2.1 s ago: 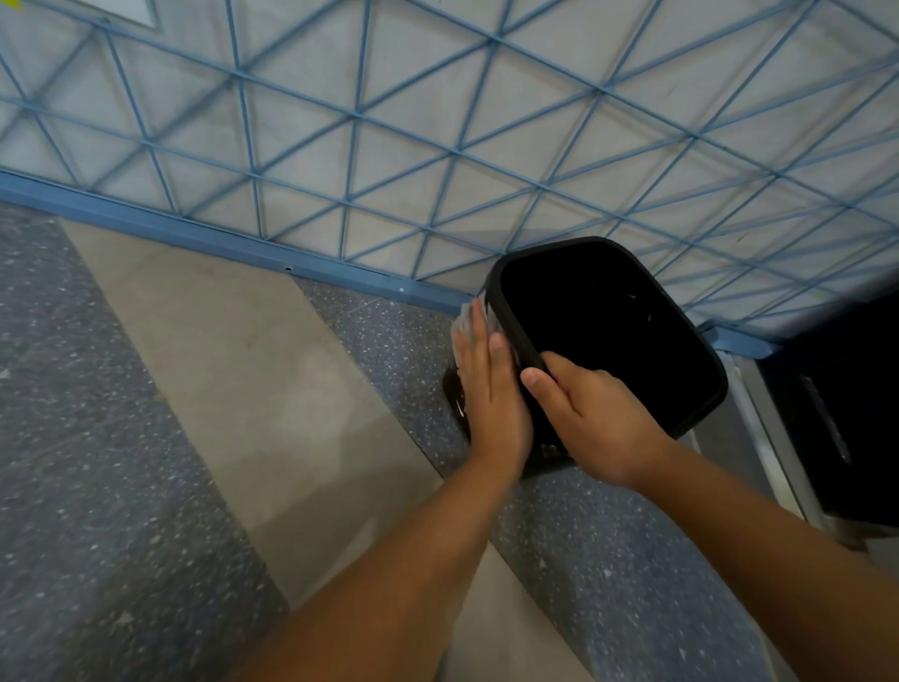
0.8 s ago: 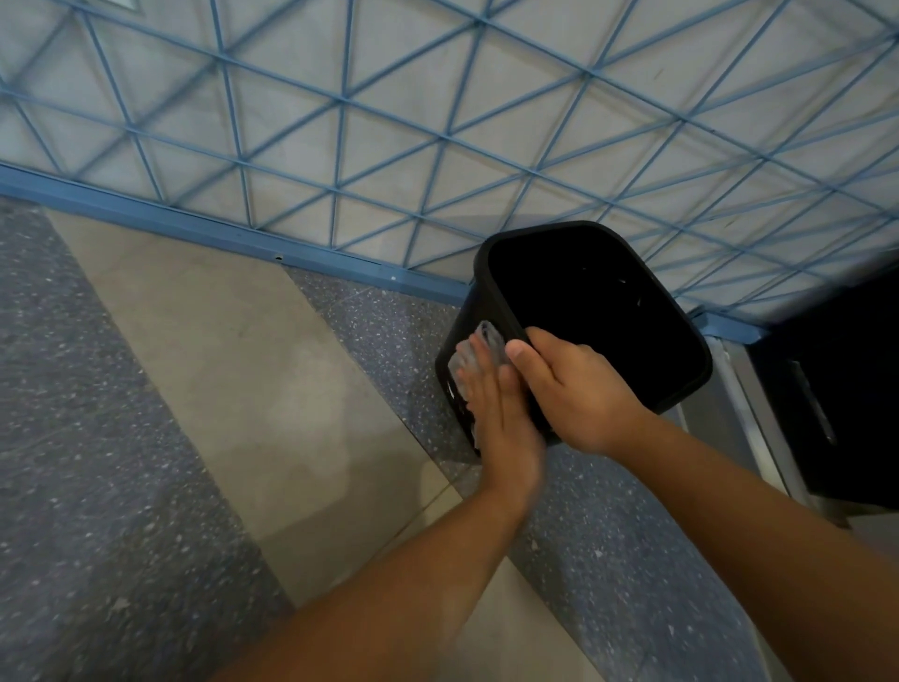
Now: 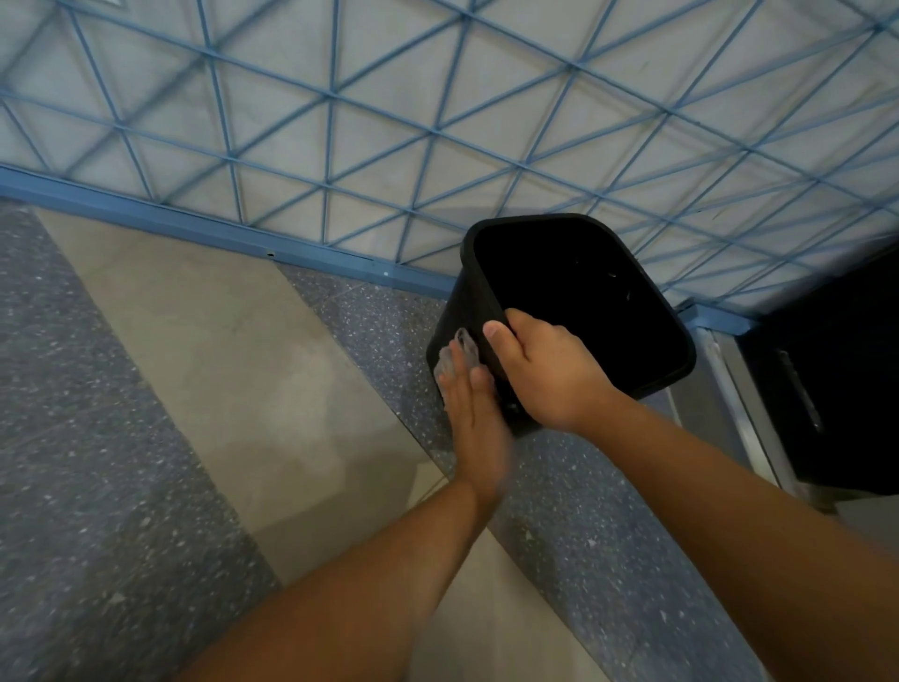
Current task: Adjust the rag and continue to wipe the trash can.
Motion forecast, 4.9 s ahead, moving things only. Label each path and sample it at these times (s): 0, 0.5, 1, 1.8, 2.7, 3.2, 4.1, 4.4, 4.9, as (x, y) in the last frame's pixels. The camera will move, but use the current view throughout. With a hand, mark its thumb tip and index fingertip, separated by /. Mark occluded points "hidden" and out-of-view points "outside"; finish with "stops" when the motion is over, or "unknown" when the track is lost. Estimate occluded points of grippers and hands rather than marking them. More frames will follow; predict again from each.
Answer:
gray rag: (458, 360) (464, 361) (467, 360) (460, 339) (454, 353) (461, 372) (454, 353) (452, 339) (457, 343)
left hand: (483, 369)/(460, 331) (500, 375)/(478, 331) (510, 371)/(480, 328) (480, 354)/(458, 319) (475, 363)/(457, 331) (485, 392)/(464, 351) (477, 361)/(459, 325) (463, 344)/(454, 317) (484, 349)/(468, 312)
right hand: (487, 320)/(500, 351) (489, 319)/(500, 349) (489, 319)/(499, 351) (523, 373)/(521, 400) (490, 336)/(513, 390) (490, 332)/(507, 387) (489, 333)/(505, 385) (481, 342)/(516, 391) (487, 343)/(515, 393)

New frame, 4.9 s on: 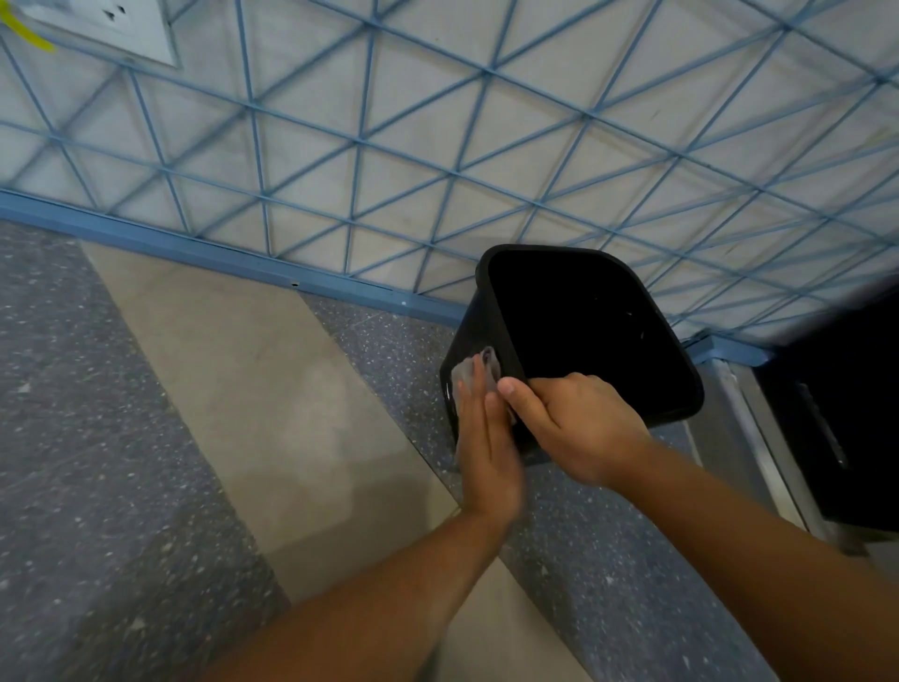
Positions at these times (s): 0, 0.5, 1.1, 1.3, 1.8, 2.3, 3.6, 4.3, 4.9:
gray rag: (475, 375) (474, 393) (429, 413) (429, 409) (452, 357) (447, 392) (461, 393) (459, 409) (430, 354)
left hand: (501, 382)/(485, 346) (514, 384)/(494, 346) (422, 413)/(415, 399) (410, 384)/(414, 389) (463, 348)/(466, 344) (460, 395)/(452, 372) (477, 392)/(469, 364) (473, 413)/(462, 386) (409, 329)/(392, 311)

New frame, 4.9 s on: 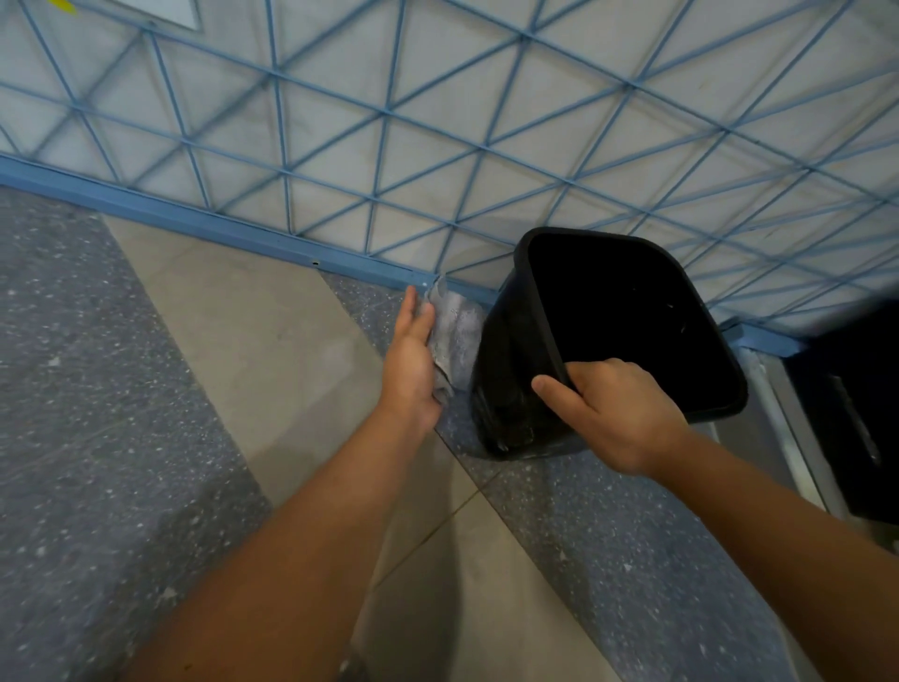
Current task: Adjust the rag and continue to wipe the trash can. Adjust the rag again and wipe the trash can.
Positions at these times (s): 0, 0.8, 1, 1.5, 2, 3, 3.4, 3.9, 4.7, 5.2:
gray rag: (454, 337) (455, 360) (454, 363) (430, 348) (412, 333) (401, 344) (385, 323) (425, 351) (520, 323) (461, 391)
left hand: (433, 312)/(415, 292) (447, 328)/(468, 335) (462, 327)/(459, 325) (423, 335)/(440, 356) (416, 309)/(457, 332) (388, 294)/(419, 313) (371, 285)/(353, 303) (412, 316)/(449, 309) (547, 317)/(534, 292) (457, 384)/(461, 376)
right hand: (536, 374)/(574, 416) (538, 375)/(575, 417) (535, 374)/(575, 414) (505, 367)/(540, 291) (415, 332)/(414, 330) (424, 318)/(455, 302) (423, 322)/(436, 305) (474, 307)/(472, 281) (570, 365)/(584, 404) (576, 356)/(608, 406)

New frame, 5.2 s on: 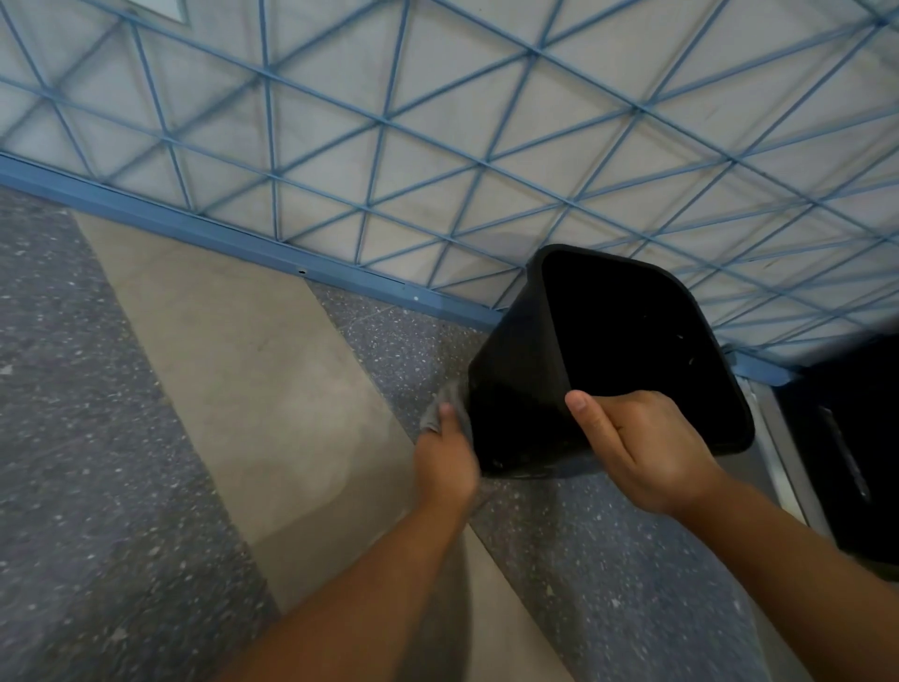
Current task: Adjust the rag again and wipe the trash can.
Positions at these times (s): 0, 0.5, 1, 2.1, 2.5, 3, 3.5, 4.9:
black plastic trash can: (604, 361) (609, 354) (602, 360) (605, 361) (608, 364) (606, 367) (562, 388) (591, 360)
gray rag: (449, 413) (486, 332) (464, 428) (475, 410) (519, 388) (467, 427) (396, 368) (476, 313)
left hand: (446, 407)/(450, 397) (506, 315)/(509, 318) (460, 415)/(466, 411) (484, 402)/(470, 392) (551, 405)/(515, 358) (470, 428)/(464, 409) (400, 375)/(405, 357) (498, 302)/(492, 298)
right hand: (577, 393)/(608, 446) (561, 400)/(597, 447) (552, 407)/(604, 448) (553, 398)/(593, 442) (556, 385)/(576, 434) (549, 385)/(591, 436) (497, 275)/(497, 329) (525, 384)/(545, 416)

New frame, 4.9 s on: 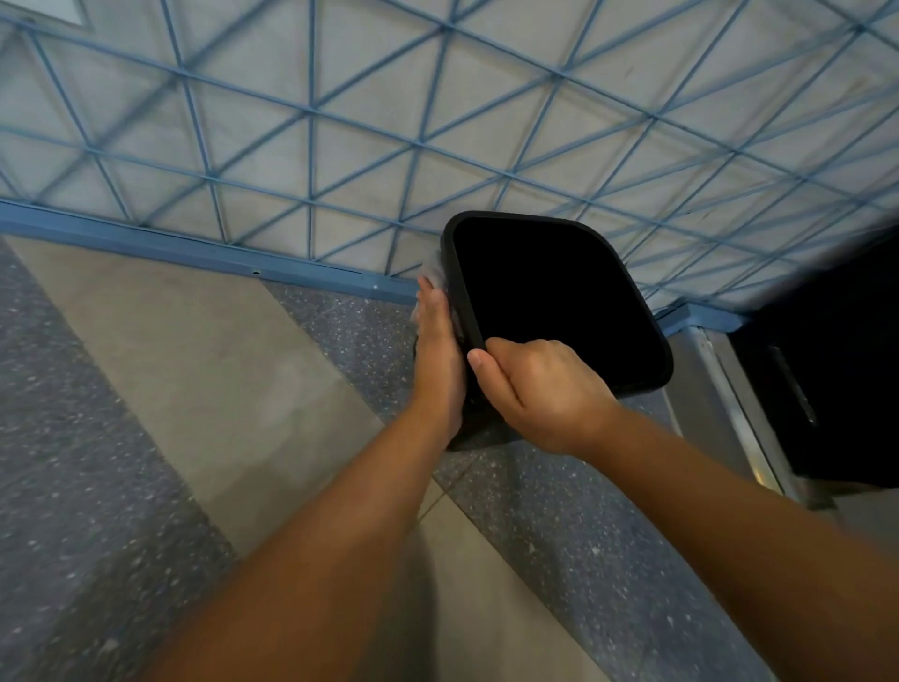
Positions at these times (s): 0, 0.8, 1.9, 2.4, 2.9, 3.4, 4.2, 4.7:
gray rag: (427, 293) (436, 294) (433, 282) (428, 287) (426, 292) (430, 290) (430, 291) (439, 328)
left hand: (442, 278)/(444, 276) (435, 296)/(446, 286) (437, 269)/(441, 265) (442, 277)/(441, 272) (432, 284)/(427, 268) (434, 291)/(436, 283) (429, 277)/(441, 271) (459, 352)/(442, 311)

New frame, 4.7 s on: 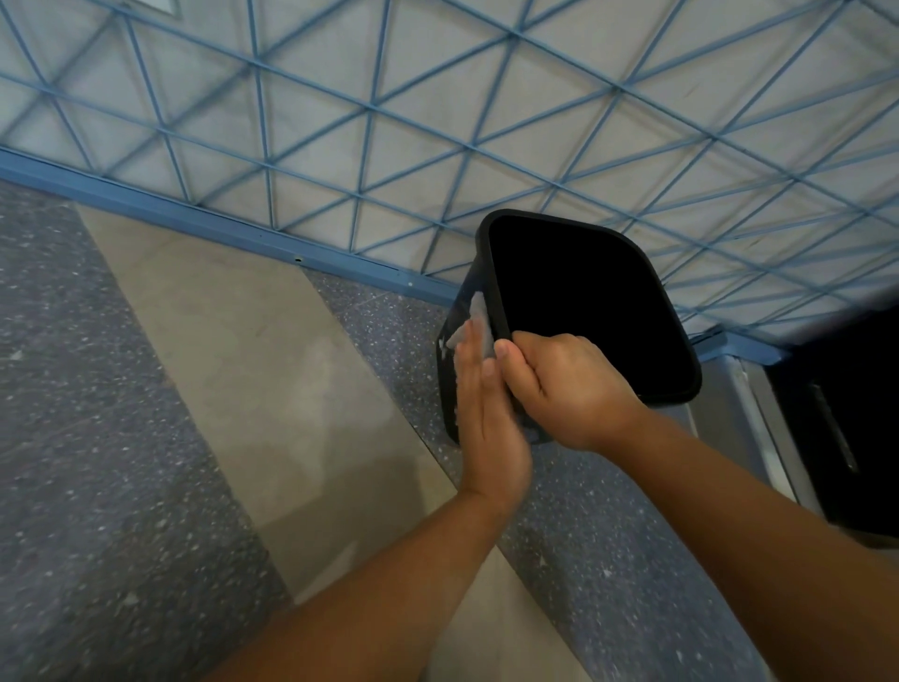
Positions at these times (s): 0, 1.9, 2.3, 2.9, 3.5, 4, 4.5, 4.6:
gray rag: (475, 328) (470, 321) (473, 326) (466, 307) (470, 319) (472, 314) (438, 382) (443, 365)
left hand: (493, 353)/(479, 312) (482, 337)/(471, 311) (493, 357)/(481, 314) (475, 317)/(472, 280) (482, 346)/(471, 318) (489, 338)/(478, 292) (438, 371)/(450, 363) (446, 365)/(457, 363)
right hand: (499, 342)/(516, 380) (498, 338)/(524, 376) (501, 338)/(525, 376) (498, 328)/(518, 368) (496, 326)/(519, 368) (478, 345)/(526, 375) stops

